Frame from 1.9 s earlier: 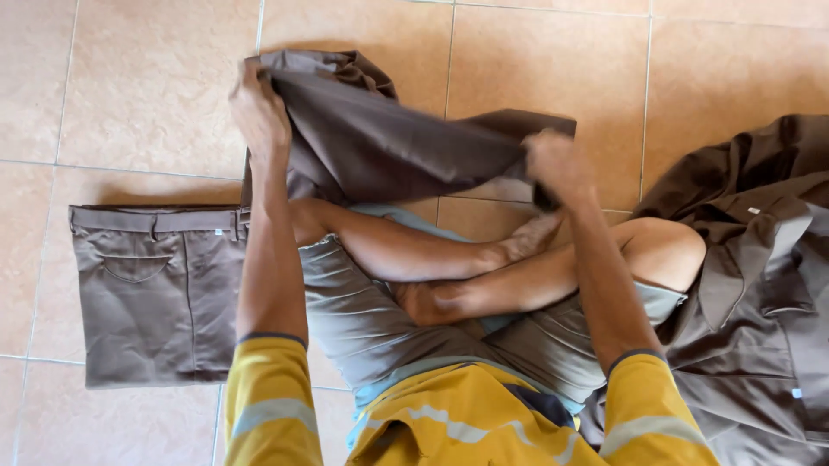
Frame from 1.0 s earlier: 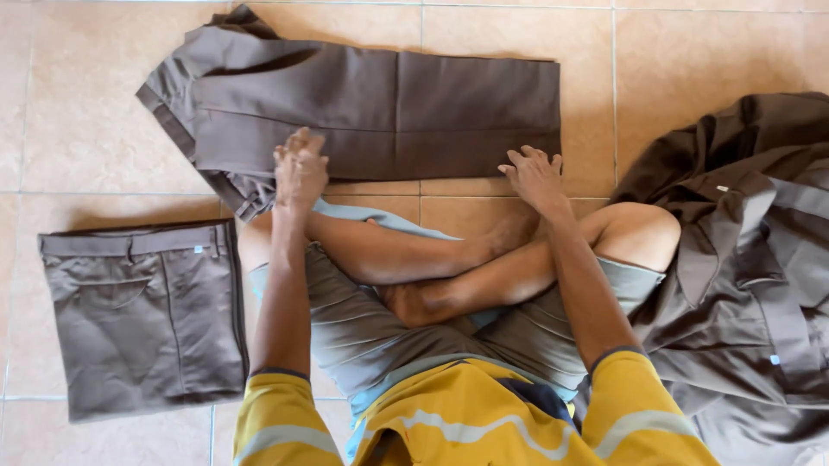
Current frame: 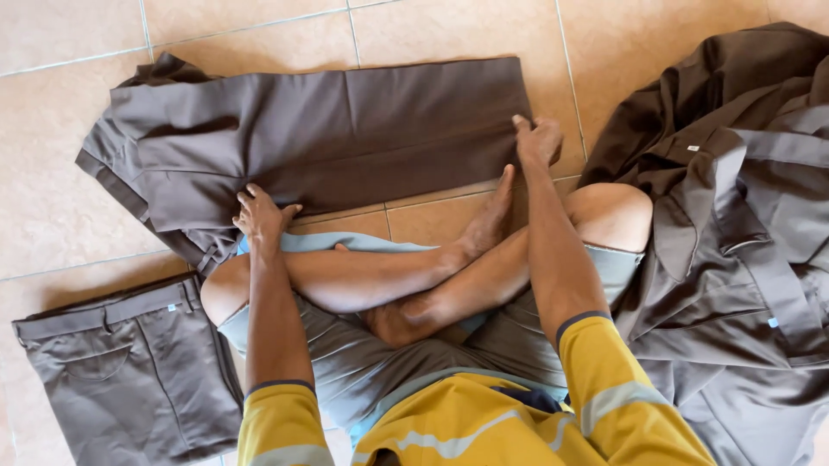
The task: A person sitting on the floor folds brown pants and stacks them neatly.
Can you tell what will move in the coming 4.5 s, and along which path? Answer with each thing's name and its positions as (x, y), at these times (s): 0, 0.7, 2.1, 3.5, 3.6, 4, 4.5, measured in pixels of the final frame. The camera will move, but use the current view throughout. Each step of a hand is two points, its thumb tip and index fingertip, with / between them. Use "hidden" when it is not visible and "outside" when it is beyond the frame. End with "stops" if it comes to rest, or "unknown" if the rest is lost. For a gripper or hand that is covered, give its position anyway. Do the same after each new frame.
brown pants: (317, 142) (310, 140) (298, 158) (356, 120) (355, 120) (327, 131) (347, 126)
left hand: (300, 210)/(253, 185) (357, 172)/(355, 155) (404, 213)/(387, 173) (404, 207)/(400, 178) (405, 210)/(403, 181) (406, 214)/(402, 189) (379, 189)/(370, 178)
right hand: (515, 119)/(526, 127) (528, 128)/(533, 129) (484, 96)/(488, 90) (499, 144)/(506, 126) (491, 135)/(495, 119) (473, 117)/(477, 116) (535, 116)/(547, 115)

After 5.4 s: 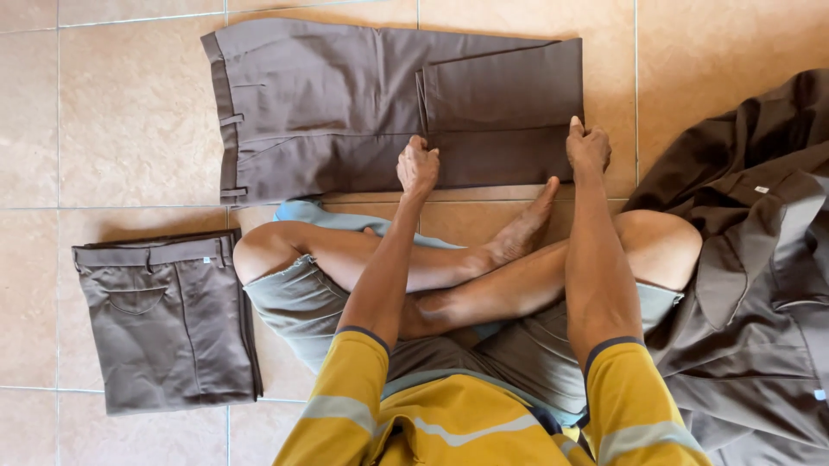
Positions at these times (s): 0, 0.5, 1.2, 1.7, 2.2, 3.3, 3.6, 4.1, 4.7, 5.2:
brown pants: (395, 110) (394, 117) (400, 124) (352, 124) (391, 113) (430, 110) (434, 110) (417, 121) (315, 79) (401, 120)
left hand: (438, 146)/(423, 141) (421, 154)/(418, 155) (464, 176)/(460, 164) (415, 187)/(442, 176) (456, 196)/(454, 188) (348, 146)/(339, 151) (365, 150)/(344, 151) (349, 131)/(339, 122) (378, 91)/(395, 60) (369, 197)/(344, 183)
right hand: (577, 118)/(581, 134) (569, 126)/(581, 133) (613, 88)/(628, 95) (379, 92)/(380, 95) (492, 135)/(508, 132) (518, 143)/(530, 145) (521, 144)/(535, 144) (510, 133)/(506, 160) (506, 139)/(509, 161) (479, 157)/(491, 165)

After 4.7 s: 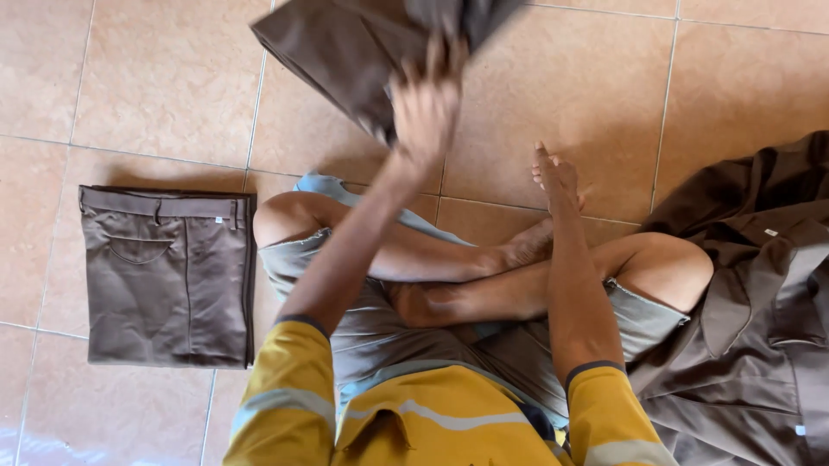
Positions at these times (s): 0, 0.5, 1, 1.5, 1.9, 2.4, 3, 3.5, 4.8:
brown pants: (376, 45) (434, 109) (460, 110) (476, 104) (473, 111) (480, 99) (477, 104) (478, 111) (411, 118)
left hand: (434, 69)/(457, 41) (389, 180)/(365, 162) (446, 196)/(448, 189) (392, 151)/(372, 145) (406, 111)/(380, 83) (421, 113)/(398, 74) (427, 177)/(407, 136) (395, 119)/(378, 117) (316, 137)/(306, 113)
right hand: (537, 142)/(534, 165) (507, 156)/(516, 166) (517, 165)/(525, 171) (527, 157)/(560, 124) (503, 184)/(520, 146) (501, 173)/(524, 138) (548, 147)/(577, 133) (546, 145)/(570, 143) (499, 80)/(504, 72)

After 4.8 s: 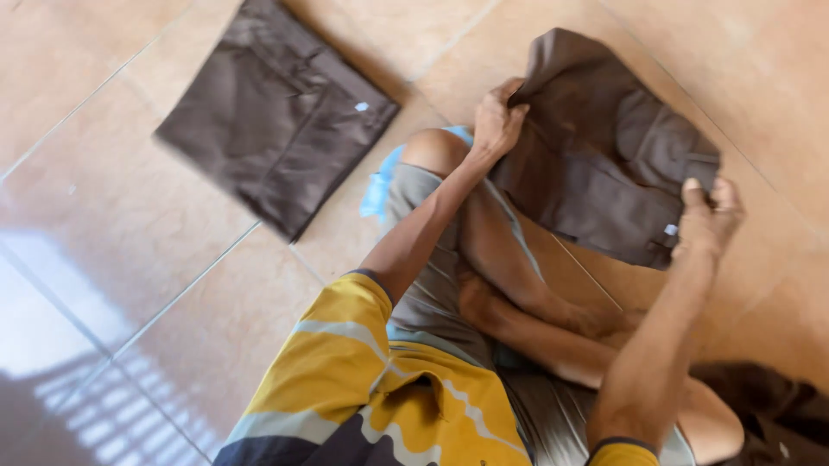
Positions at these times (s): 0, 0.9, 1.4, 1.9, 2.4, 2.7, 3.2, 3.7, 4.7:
brown pants: (602, 155) (239, 107) (300, 116) stops
brown pants: outside outside outside outside outside outside outside outside (753, 325)
left hand: (523, 109)/(530, 84) (237, 190)/(229, 200) (264, 171)/(226, 186) (583, 84)/(564, 16) outside outside outside (787, 425)/(794, 429) (612, 165)/(619, 147)
right hand: (690, 181)/(700, 179) (352, 81)/(344, 53) (389, 75)/(400, 35) (735, 219)/(817, 232) outside outside outside outside (802, 331)/outside

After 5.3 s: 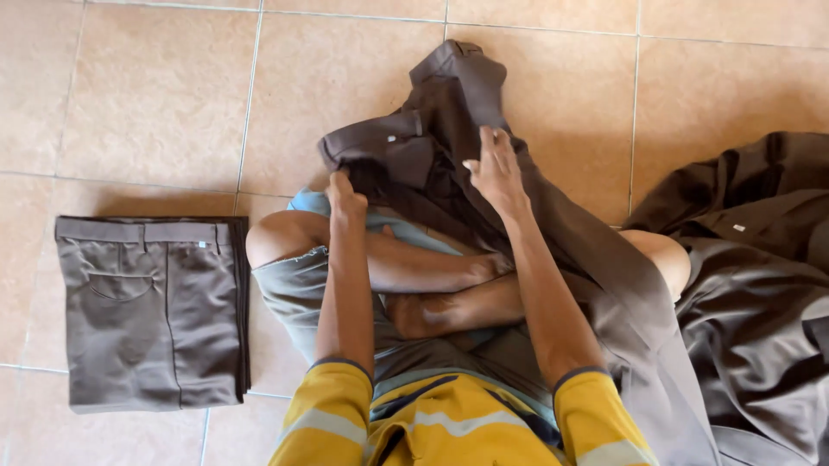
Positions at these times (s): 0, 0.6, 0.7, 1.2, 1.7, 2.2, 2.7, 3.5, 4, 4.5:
brown pants: (505, 194) (507, 199) (498, 193) (434, 143) (395, 111) (441, 177) (412, 152) (418, 149) (429, 149) (442, 148)
left hand: (356, 168)/(339, 158) (454, 167)/(421, 189) (461, 145)/(438, 171) (406, 62)/(398, 37) (421, 91)/(431, 71) (376, 167)/(379, 132) (374, 169)/(357, 126) (452, 193)/(441, 155) (498, 180)/(497, 146) (504, 183)/(505, 166)
right hand: (471, 159)/(482, 125) (532, 228)/(536, 205) (517, 214)/(521, 185) (422, 215)/(467, 142) (405, 251)/(392, 235) (505, 178)/(526, 159) (448, 230)/(456, 220) (481, 171)/(485, 167) (505, 179)/(507, 159) (508, 181)/(505, 165)

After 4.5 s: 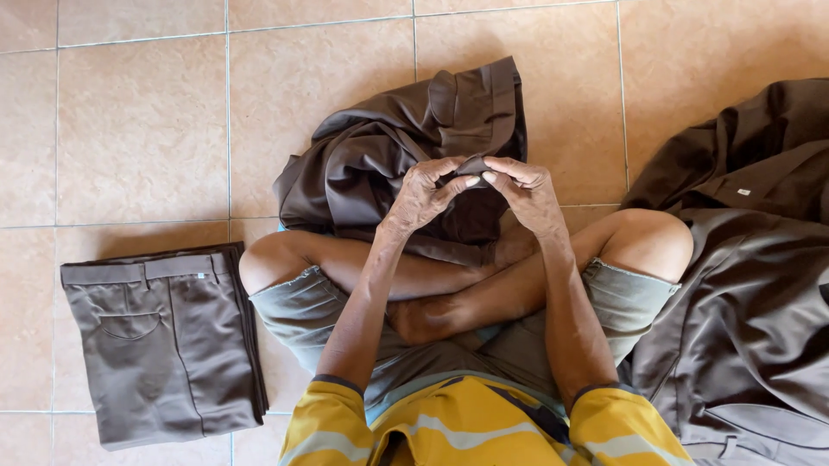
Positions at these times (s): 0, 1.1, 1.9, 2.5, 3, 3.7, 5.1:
brown pants: (408, 155) (409, 168) (397, 163) (428, 162) (430, 162) (424, 165) (438, 141)
left hand: (480, 180)/(479, 162) (403, 142)/(396, 136) (294, 159)/(285, 165) (487, 150)/(490, 136) (490, 152)/(495, 144) (442, 141)/(436, 127) (208, 176)/(203, 186)
right hand: (487, 175)/(482, 159) (486, 162)/(484, 149) (469, 203)/(478, 187) (504, 187)/(508, 150) (501, 167)/(504, 152) (485, 164)/(508, 145) (577, 154)/(585, 125)

